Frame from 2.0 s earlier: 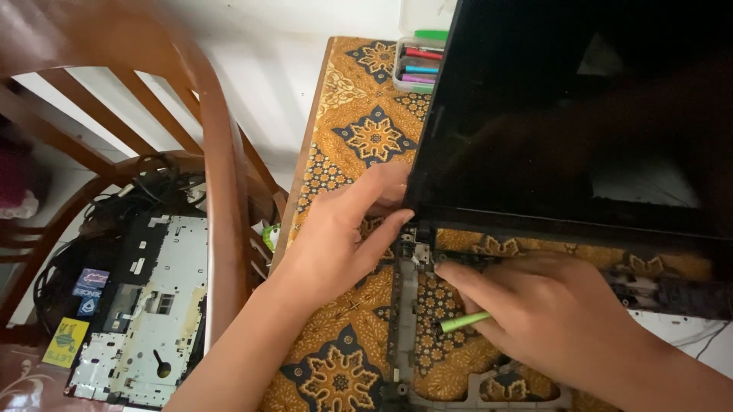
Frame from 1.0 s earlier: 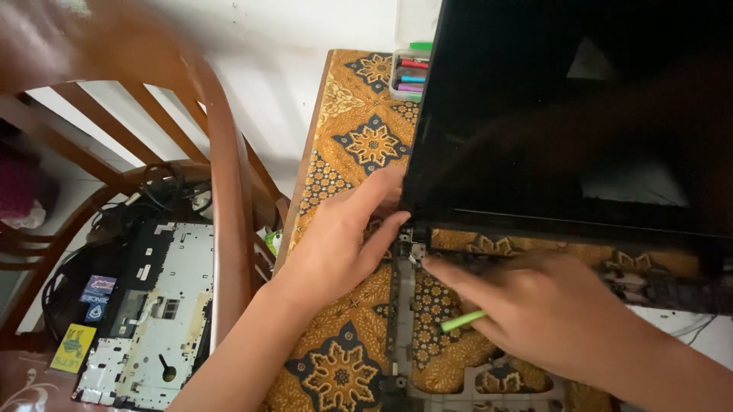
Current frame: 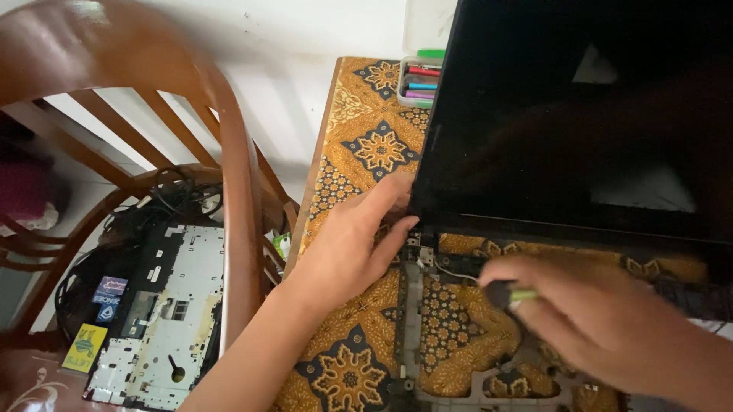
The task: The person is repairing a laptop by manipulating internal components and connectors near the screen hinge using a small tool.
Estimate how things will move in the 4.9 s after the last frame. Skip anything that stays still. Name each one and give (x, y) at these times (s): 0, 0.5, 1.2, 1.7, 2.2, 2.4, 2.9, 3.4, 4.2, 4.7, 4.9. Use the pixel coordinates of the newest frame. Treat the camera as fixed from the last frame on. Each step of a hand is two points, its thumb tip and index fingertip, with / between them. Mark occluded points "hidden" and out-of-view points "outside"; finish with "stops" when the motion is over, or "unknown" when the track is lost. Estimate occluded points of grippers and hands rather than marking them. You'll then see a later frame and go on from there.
green precision screwdriver: (515, 295) (492, 330) (463, 314) (512, 327) (480, 305) (481, 305) (501, 323) (484, 315) (456, 311) (448, 308) (458, 312)
left hand: (412, 220)/(422, 189) (413, 220)/(426, 175) (412, 221)/(422, 188) (413, 221)/(418, 193) (411, 221)/(424, 180) (412, 221)/(426, 179) (411, 223)/(424, 177) (412, 222)/(418, 184) stops
right hand: (510, 303)/(482, 282) (515, 318)/(471, 284) (485, 305)/(462, 283) (515, 321)/(481, 282) (504, 307)/(477, 279) (499, 311)/(469, 273) (509, 321)/(488, 288) (504, 323)/(490, 292) (476, 307)/(454, 278) (480, 304)/(447, 272) (476, 309)/(444, 270)

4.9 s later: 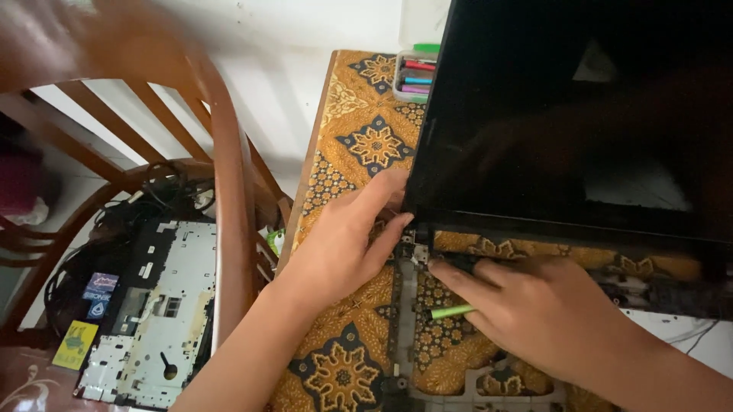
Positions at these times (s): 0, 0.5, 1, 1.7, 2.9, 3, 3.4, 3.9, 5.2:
green precision screwdriver: (454, 310) (568, 325) (519, 289) (488, 309) (486, 334) stops
left hand: (407, 219)/(416, 185) (406, 221)/(416, 183) (407, 220)/(413, 188) (407, 220)/(412, 182) (406, 222)/(409, 182) (406, 221)/(409, 183) (407, 220)/(410, 184) (407, 221)/(411, 183) (408, 220)/(423, 171)
right hand: (471, 307)/(440, 268) (516, 309)/(485, 281) (480, 286)/(474, 264) (460, 302)/(448, 273) (463, 338)/(442, 290) (460, 375)/(440, 292) (461, 340)/(439, 290) (463, 347)/(443, 289) (465, 326)/(448, 289)

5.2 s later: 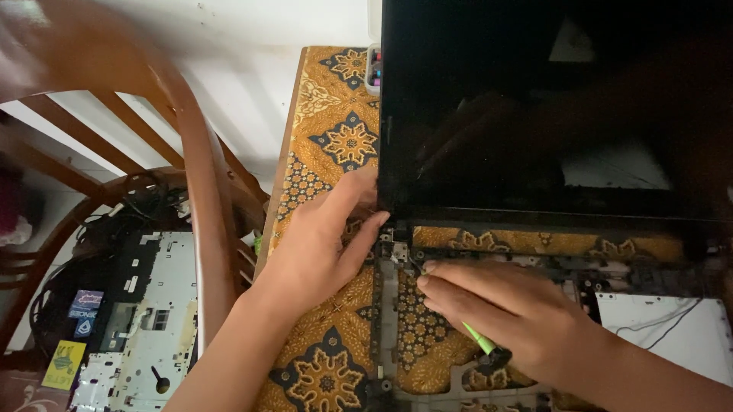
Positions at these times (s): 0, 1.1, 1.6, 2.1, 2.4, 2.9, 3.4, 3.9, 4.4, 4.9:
green precision screwdriver: (467, 327) (484, 265) (468, 275) (470, 284) (472, 275) (459, 316) (483, 300) (460, 246) (452, 246) (432, 237)
left hand: (383, 219)/(393, 167) (381, 219)/(391, 168) (382, 218)/(390, 171) (380, 219)/(386, 182) (383, 218)/(386, 177) (381, 218)/(387, 182) (381, 219)/(384, 180) (380, 218)/(386, 186) (379, 219)/(388, 180) (379, 219)/(383, 184)
right hand: (448, 322)/(427, 287) (448, 266)/(437, 249) (438, 275)/(426, 251) (443, 286)/(432, 257) (441, 278)/(428, 251) (443, 315)/(419, 281) (450, 297)/(434, 263) (442, 271)/(468, 218) (438, 271)/(456, 209) (422, 264)/(433, 201)

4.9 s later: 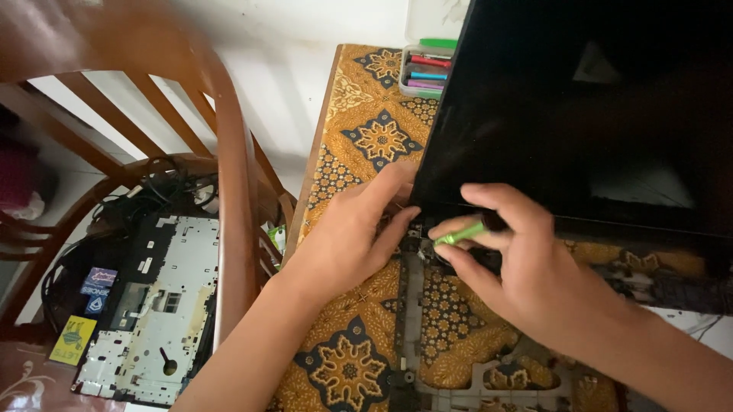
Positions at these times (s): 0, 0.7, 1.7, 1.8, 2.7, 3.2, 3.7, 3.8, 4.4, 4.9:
green precision screwdriver: (464, 233) (441, 231) (442, 221) (433, 235) (436, 237) (451, 217) (448, 220) (447, 221) (443, 228) (454, 230)
disassembled black laptop: (581, 208) (584, 211) (598, 216) (597, 218) (601, 219) (606, 218) (602, 220) (600, 219) (586, 222) (589, 222)
right hand: (451, 259)/(468, 198) (444, 263)/(441, 188) (437, 253)/(442, 180) (439, 258)/(432, 192) (440, 257)/(433, 200) (435, 248)/(438, 194) (428, 250)/(445, 184) (433, 253)/(455, 172) (440, 258)/(449, 183) (453, 258)/(466, 181)

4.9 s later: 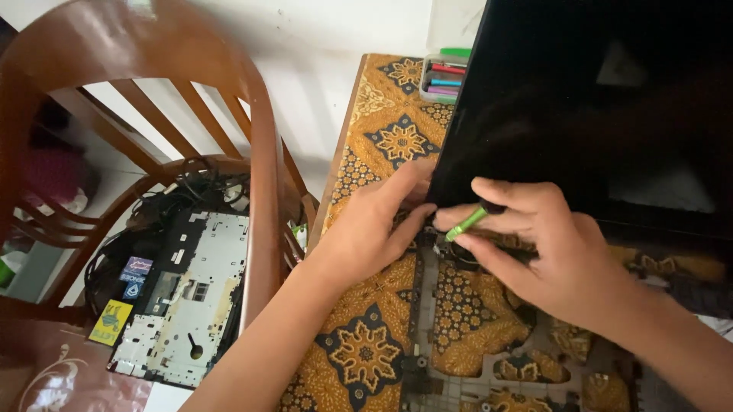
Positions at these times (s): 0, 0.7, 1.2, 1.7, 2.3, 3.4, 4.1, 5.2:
green precision screwdriver: (468, 222) (468, 227) (451, 222) (455, 227) (459, 237) (461, 296) (464, 287) (467, 290)
disassembled black laptop: (598, 216) (598, 211) (603, 211) (588, 204) (591, 214) (589, 239) (599, 242) (605, 246)
left hand: (428, 207)/(446, 167) (430, 206)/(443, 172) (422, 208)/(446, 170) (427, 207)/(438, 175) (419, 218)/(441, 184) (420, 255)/(420, 241) (421, 256)/(425, 242) (424, 257)/(431, 238)
right hand: (467, 249)/(481, 177) (449, 244)/(460, 204) (456, 247)/(455, 190) (461, 251)/(460, 192) (463, 264)/(462, 201) (480, 324)/(481, 271) (473, 306)/(463, 248) (449, 311)/(461, 256)

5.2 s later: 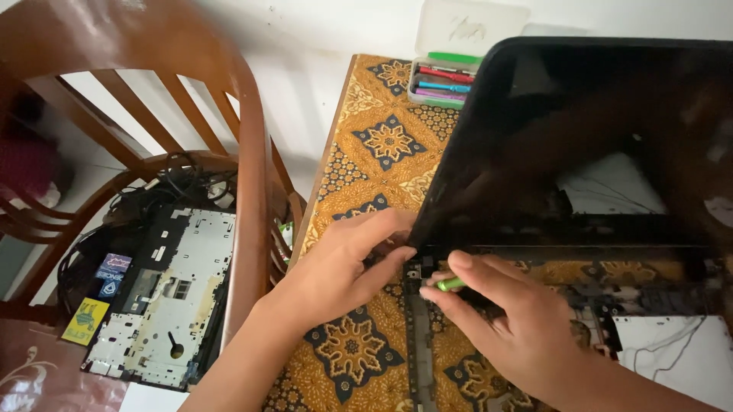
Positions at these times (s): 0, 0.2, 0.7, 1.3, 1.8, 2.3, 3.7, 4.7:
green precision screwdriver: (450, 284) (453, 278) (447, 279) (450, 279) (451, 277) (666, 324) (666, 374) outside
disassembled black laptop: (576, 240) (579, 243) (581, 243) (585, 250) (592, 250) (617, 261) (695, 281) hidden
left hand: (410, 252)/(417, 233) (410, 254)/(424, 231) (412, 256)/(422, 236) (415, 259)/(420, 239) (416, 258)/(418, 240) (433, 236)/(441, 179) (472, 189)/(477, 136) unknown
right hand: (433, 304)/(445, 251) (434, 297)/(449, 276) (448, 305)/(457, 246) (434, 296)/(452, 256) (443, 305)/(461, 243) (641, 358)/(709, 254) (647, 399)/(684, 315) outside

